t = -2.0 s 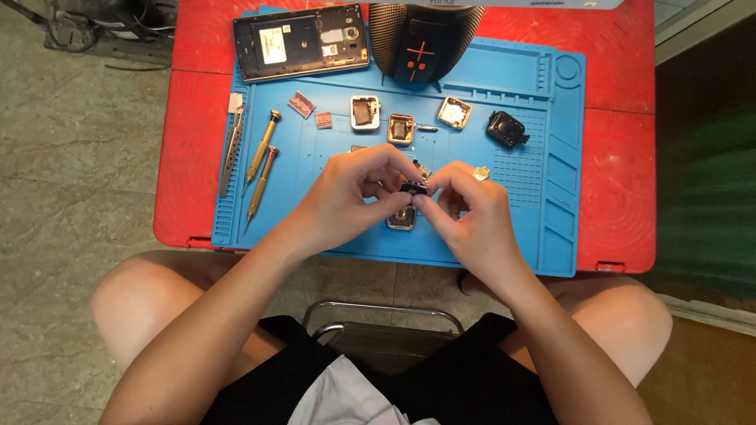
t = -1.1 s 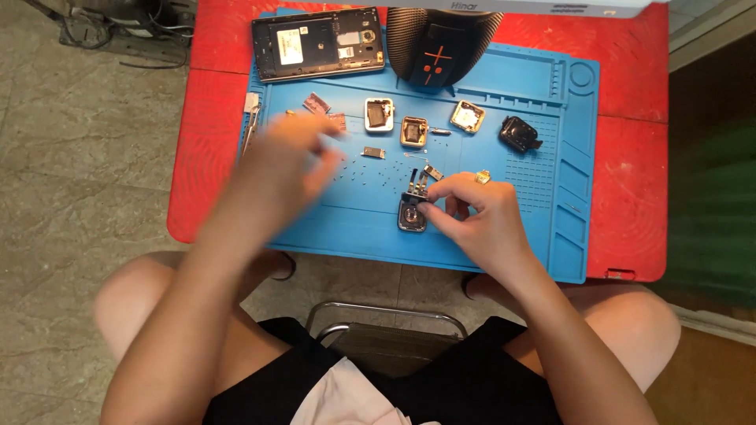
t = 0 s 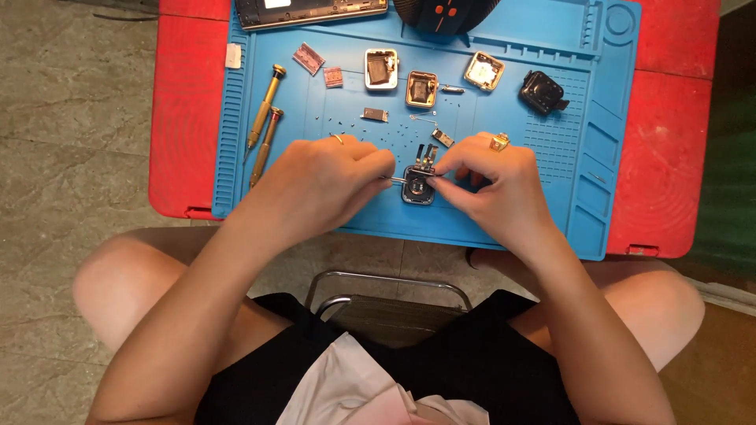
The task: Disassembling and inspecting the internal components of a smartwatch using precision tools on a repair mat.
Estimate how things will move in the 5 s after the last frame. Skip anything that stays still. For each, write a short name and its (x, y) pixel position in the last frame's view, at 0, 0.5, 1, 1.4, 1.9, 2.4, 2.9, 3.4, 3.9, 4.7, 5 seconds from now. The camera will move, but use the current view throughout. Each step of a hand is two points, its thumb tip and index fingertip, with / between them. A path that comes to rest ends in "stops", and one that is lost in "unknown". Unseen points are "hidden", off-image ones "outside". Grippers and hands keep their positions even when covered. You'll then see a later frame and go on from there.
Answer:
curved metal tweezers: (392, 179) (407, 183) (409, 200) (413, 202) (413, 209) (414, 206) (406, 205) (411, 202) (414, 201) stops
smartwatch circuit board with flex cables: (422, 169) (421, 167) (420, 163) (421, 163) (424, 161) (423, 160) (422, 162) (424, 158) stops
left hand: (386, 179)/(369, 177) (395, 174)/(383, 186) (407, 189)/(388, 189) (406, 184)/(390, 186) (400, 186)/(388, 187) (402, 188)/(390, 188) (396, 177)/(385, 185) (388, 171)/(380, 188) (399, 171)/(389, 181) (393, 168)/(387, 178) (399, 171)/(389, 182)
right hand: (433, 179)/(437, 177) (435, 175)/(435, 172) (433, 173)/(434, 170) (433, 175)/(434, 172) (433, 173)/(436, 170) (436, 172)/(436, 169) (433, 173)/(435, 170) (435, 169)/(437, 168) (436, 168)/(441, 167) (438, 164)/(440, 161) (439, 162)/(441, 157)

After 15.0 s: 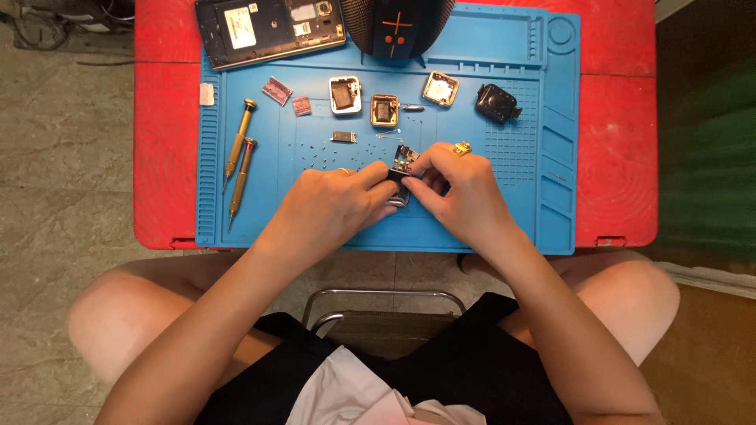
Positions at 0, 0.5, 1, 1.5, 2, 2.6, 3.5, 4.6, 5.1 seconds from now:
curved metal tweezers: (393, 203) (393, 206) (394, 204) (249, 89) (229, 105) (207, 122) stops
smartwatch circuit board with flex cables: (400, 170) (400, 172) (403, 170) (405, 168) (403, 183) (397, 190) (395, 197) (399, 200) (394, 190)
left hand: (385, 195)/(373, 193) (387, 195)/(371, 194) (386, 196)/(374, 191) (252, 104)/(247, 89) (240, 116)/(218, 86) (381, 193)/(384, 192) (375, 197)/(381, 203) (392, 197)/(372, 210) (379, 196)/(396, 170)
right hand: (410, 180)/(411, 174) (411, 179)/(412, 176) (412, 179)/(414, 174) (410, 184)/(416, 181) (407, 200)/(414, 191) (400, 214)/(404, 179) (407, 218)/(402, 176) (406, 215)/(397, 183) (401, 205)/(403, 188)

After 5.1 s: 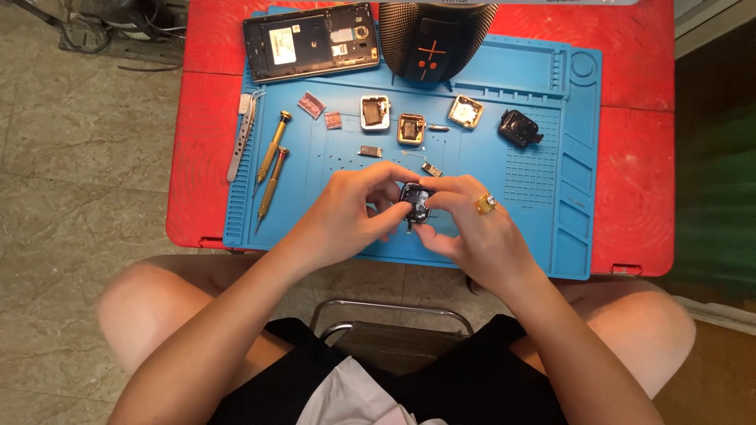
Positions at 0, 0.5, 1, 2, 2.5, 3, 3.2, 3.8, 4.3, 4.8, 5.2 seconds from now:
curved metal tweezers: (246, 131) (246, 131) (246, 131) (246, 131) (246, 131) (246, 131) (246, 131) (246, 131) (246, 131) (248, 119) (250, 110)
dark gray smartwatch case: (415, 203) (424, 207) (431, 200) (438, 203) (435, 204) (434, 210) (434, 210) (438, 200) (427, 221) (434, 213) (433, 211)
smartwatch circuit board with flex cables: (417, 204) (423, 211) (429, 202) (436, 205) (434, 206) (432, 213) (432, 213) (439, 201) (427, 222) (434, 213) (433, 210)
left hand: (402, 208)/(421, 185) (410, 211)/(421, 189) (415, 204)/(426, 184) (419, 201)/(437, 183) (419, 202)/(431, 192) (424, 204)/(434, 194) (424, 198)/(438, 191) (423, 205)/(443, 177) (397, 200)/(431, 182) (238, 92)/(256, 82) (250, 122)/(235, 129)
right hand: (422, 219)/(427, 203) (427, 214)/(425, 203) (431, 209)/(431, 198) (434, 207)/(437, 197) (431, 207)/(435, 201) (434, 210)/(436, 208) (434, 210)/(433, 205) (440, 202)/(446, 197) (431, 225)/(430, 220) (433, 222)/(442, 203) (431, 220)/(442, 197)

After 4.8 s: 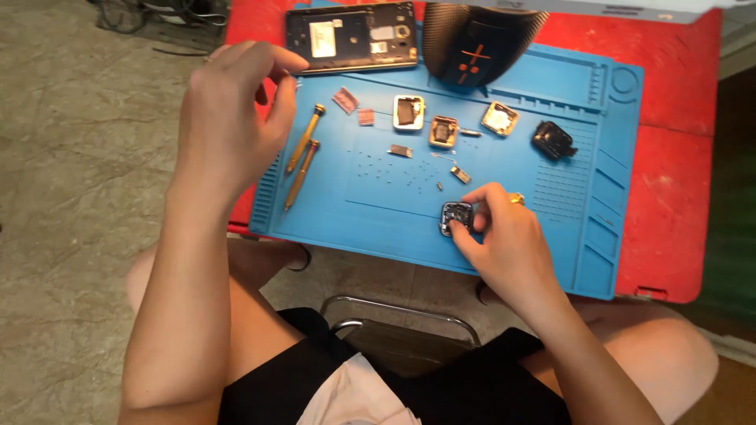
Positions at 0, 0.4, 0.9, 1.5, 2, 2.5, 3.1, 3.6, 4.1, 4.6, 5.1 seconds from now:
curved metal tweezers: (285, 107) (285, 100) (367, 107) (419, 149) (425, 150) (424, 149) (424, 148) (425, 147) (399, 199) (432, 204) (432, 200)
left hand: (279, 81)/(298, 72) (283, 112)/(268, 117) (367, 116)/(363, 115) (411, 149)/(398, 149) (413, 147)/(403, 152) (412, 145)/(404, 150) (413, 146)/(403, 151) (414, 148)/(406, 151) (398, 199)/(396, 203) (417, 193)/(409, 205) (420, 186)/(408, 200)
right hand: (455, 227)/(466, 209) (454, 224)/(467, 203) (454, 246)/(468, 205) (459, 247)/(457, 204) (458, 246)/(453, 202) (458, 246)/(454, 202) (458, 249)/(453, 203) (461, 249)/(458, 202) (456, 243)/(457, 205) (456, 238)/(450, 202) (454, 235)/(464, 222)

